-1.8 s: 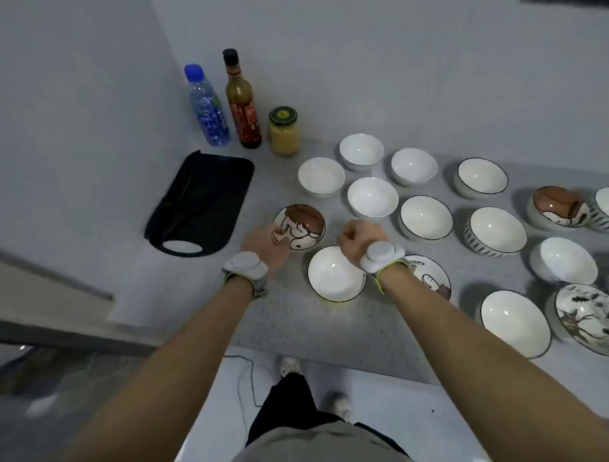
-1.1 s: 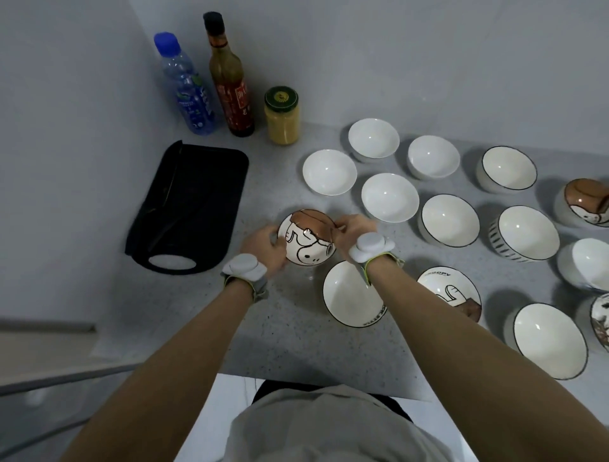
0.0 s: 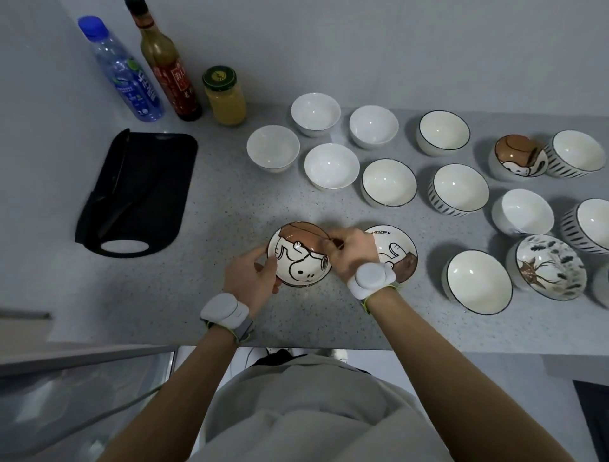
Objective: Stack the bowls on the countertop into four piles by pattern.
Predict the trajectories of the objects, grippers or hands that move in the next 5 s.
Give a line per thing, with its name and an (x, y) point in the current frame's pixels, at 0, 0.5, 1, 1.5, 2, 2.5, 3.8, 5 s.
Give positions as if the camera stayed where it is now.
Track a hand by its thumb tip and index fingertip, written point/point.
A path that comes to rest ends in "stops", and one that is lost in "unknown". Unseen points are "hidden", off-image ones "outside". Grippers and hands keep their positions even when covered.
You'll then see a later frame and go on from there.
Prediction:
brown and white Snoopy bowl: (300, 253) (304, 247) (306, 242) stops
white Snoopy bowl with lettering: (394, 252) (394, 252) (377, 254) (380, 226) (310, 237) (311, 239) (306, 238) (306, 238)
cream bowl with black rim: (388, 183) (388, 183) (388, 183) (388, 183) (388, 183) (388, 183) (388, 183) (330, 182)
left hand: (273, 253)/(277, 245) (280, 257)/(287, 251) (290, 248)/(288, 240) (286, 237)/(296, 247) (273, 242)/(286, 245) (272, 233)/(288, 248) (291, 205)/(296, 199) (289, 206)/(297, 215)
right hand: (326, 238)/(324, 243) (344, 225)/(343, 226) (399, 237)/(396, 231) (405, 220)/(395, 223) (336, 216)/(333, 224) (331, 216)/(328, 218) (360, 181)/(344, 198) (358, 183)/(352, 173)

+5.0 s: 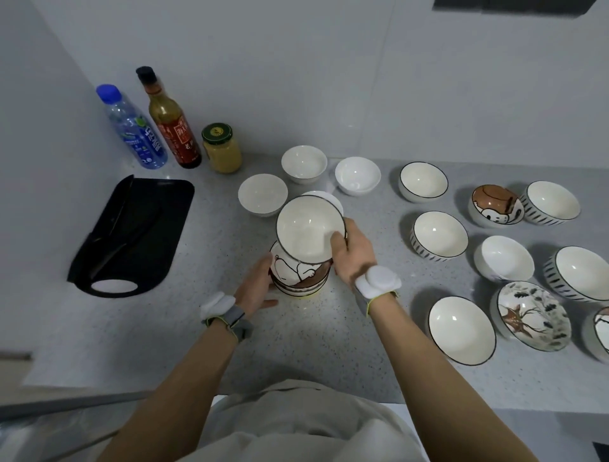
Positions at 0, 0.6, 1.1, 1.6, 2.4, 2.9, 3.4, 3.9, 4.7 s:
brown and white Snoopy bowl: (300, 289) (300, 289) (300, 289) (300, 289) (300, 289) (300, 289) (300, 289) (281, 285) (236, 251)
yellow bowl with white inside: (301, 294) (301, 294) (301, 294) (301, 294) (301, 294) (301, 294) (301, 294) (286, 292) (249, 262)
white Snoopy bowl with lettering: (297, 271) (297, 271) (297, 271) (297, 271) (297, 271) (297, 271) (297, 271) (283, 282) (241, 250)
cream bowl with black rim: (310, 229) (302, 255) (292, 250) (284, 255) (284, 255) (284, 255) (284, 255) (286, 279) (247, 250)
wide plain white bowl: (328, 197) (328, 197) (328, 197) (328, 197) (326, 198) (290, 216) (284, 247) (285, 248) (242, 220)
left hand: (271, 250)/(280, 259) (265, 248)/(276, 253) (261, 239)/(265, 240) (254, 244)/(253, 242) (254, 245)/(259, 232) (248, 236)/(271, 235) (245, 237)/(266, 237) (252, 231)/(262, 241) (211, 205)/(226, 219)
right hand: (336, 230)/(331, 220) (326, 249)/(323, 234) (315, 248)/(311, 240) (322, 223)/(307, 246) (342, 218)/(336, 220) (320, 220)/(312, 230) (311, 237)/(304, 245) (314, 225)/(305, 244) (274, 201)/(261, 221)

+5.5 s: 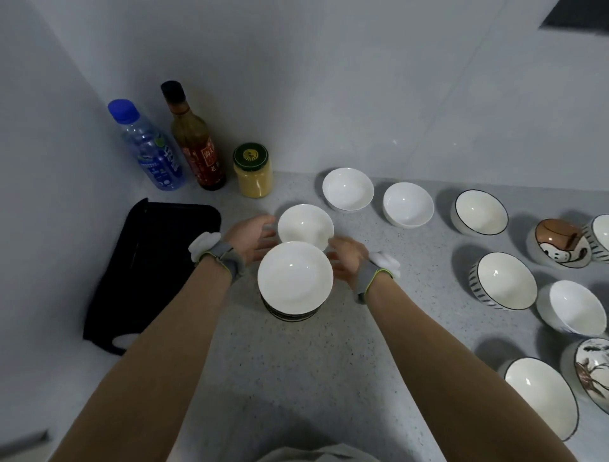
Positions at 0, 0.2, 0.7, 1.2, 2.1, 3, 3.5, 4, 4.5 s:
small plain white bowl: (305, 225) (306, 226) (361, 240) (398, 255) (432, 243) (408, 272) (400, 278) (393, 280) (386, 290)
small plain white bowl: (347, 190) (347, 190) (347, 190) (353, 187) (390, 248) (485, 349) stops
left hand: (275, 218)/(282, 227) (284, 223)/(291, 233) (334, 204)/(334, 210) (342, 211)/(343, 201) (370, 265)/(364, 258) (400, 296)/(382, 276) (401, 295)/(394, 278) (391, 281)/(383, 267) (391, 277)/(382, 268)
right hand: (329, 241)/(327, 243) (322, 243)/(321, 237) (384, 258)/(378, 248) (426, 270)/(417, 263) (467, 270)/(459, 263) (450, 291)/(455, 292) (444, 287)/(451, 292) (430, 247)/(435, 263) (425, 224)/(407, 232)

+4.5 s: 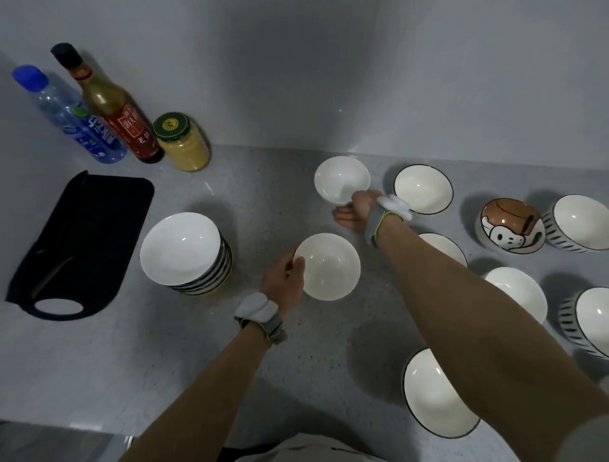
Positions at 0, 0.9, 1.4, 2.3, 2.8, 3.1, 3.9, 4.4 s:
small plain white bowl: (326, 266) (326, 266) (326, 266) (323, 284) (366, 269) (417, 270) (401, 278) (391, 283)
small plain white bowl: (328, 329) (328, 329) (328, 329) (318, 316) (388, 300) (467, 303) (435, 299) (420, 297)
small plain white bowl: (342, 180) (336, 244) (327, 260) (328, 262) (381, 241) (443, 245) (436, 257) (408, 255)
black-striped bowl: (445, 249) (445, 249) (445, 249) (445, 249) (445, 249) (445, 249) (445, 249) (408, 295)
left hand: (303, 255)/(302, 246) (298, 261)/(305, 271) (293, 252)/(301, 263) (308, 273)/(310, 257) (356, 254)/(358, 231) (420, 253)/(419, 236) (414, 261)/(411, 245) (386, 260)/(384, 242)
right hand: (355, 200)/(337, 209) (373, 268)/(360, 264) (357, 265)/(348, 256) (352, 268)/(355, 262) (411, 250)/(413, 241) (473, 258)/(470, 255) (461, 262)/(465, 259) (434, 264)/(431, 264)

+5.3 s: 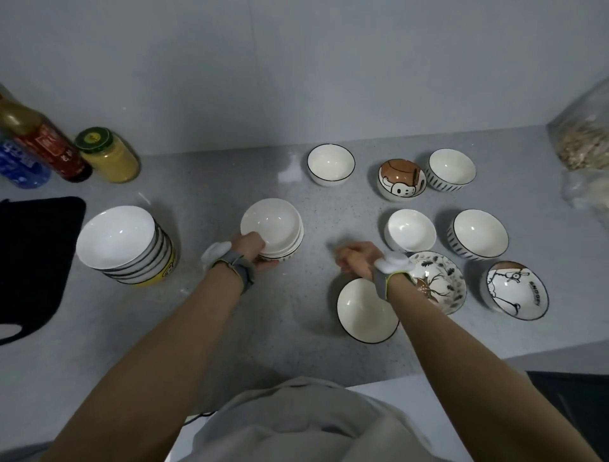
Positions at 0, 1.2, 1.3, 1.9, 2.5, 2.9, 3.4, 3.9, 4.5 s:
small plain white bowl: (282, 251) (248, 266) (246, 266) (244, 269) hidden hidden hidden hidden hidden
small plain white bowl: (284, 254) (251, 269) (248, 269) (247, 272) hidden hidden hidden hidden hidden
small plain white bowl: (270, 226) (232, 241) stops
black-striped bowl: (283, 258) (254, 271) (250, 271) (252, 262) stops
large cream bowl with black rim: (366, 311) (366, 311) (366, 311) (366, 311) (368, 298) (407, 268) (484, 280) (467, 286) (544, 321)
left hand: (263, 246)/(261, 234) (230, 263)/(225, 251) (228, 257)/(223, 251) (297, 289)/(304, 296) (338, 296)/(338, 282) (365, 269)/(372, 263) (411, 269)/(423, 271) (397, 273)/(389, 255) (405, 279)/(406, 260)
right hand: (339, 252)/(338, 259) (320, 275)/(319, 277) (317, 276)/(318, 279) (334, 270)/(331, 272) (410, 260)/(404, 257) (453, 268)/(453, 258) (457, 243)/(442, 254) (434, 272)/(417, 263) (519, 270)/(510, 265)

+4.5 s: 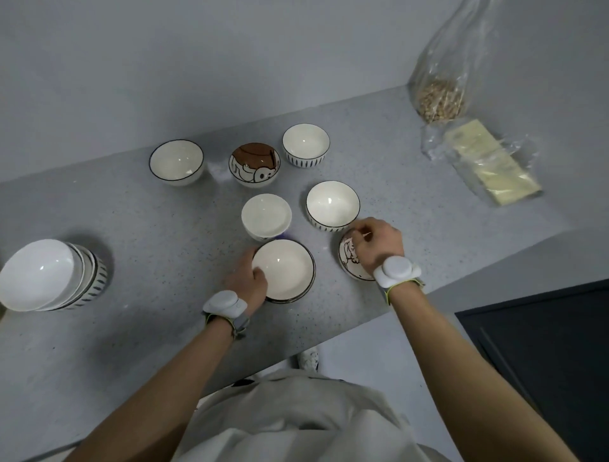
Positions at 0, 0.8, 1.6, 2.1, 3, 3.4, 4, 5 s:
large Snoopy cartoon bowl: (354, 257) (372, 248) (306, 265) (306, 266) (288, 256) (254, 244) stops
white bowl with blue marking: (266, 216) (266, 216) (266, 216) (266, 216) (266, 216) (267, 215) (246, 193) (231, 254)
left hand: (258, 268)/(261, 247) (268, 261)/(270, 248) (260, 252)/(284, 265) (279, 275)/(276, 254) (253, 277)/(250, 246) (239, 280)/(236, 247) (220, 281)/(207, 252) (204, 250)/(206, 250)
right hand: (357, 234)/(353, 230) (393, 249)/(387, 240) (324, 245)/(316, 241) (317, 245)/(313, 241) (289, 233)/(292, 249) (279, 218)/(285, 225) (273, 200)/(265, 201) (247, 234)/(241, 220)

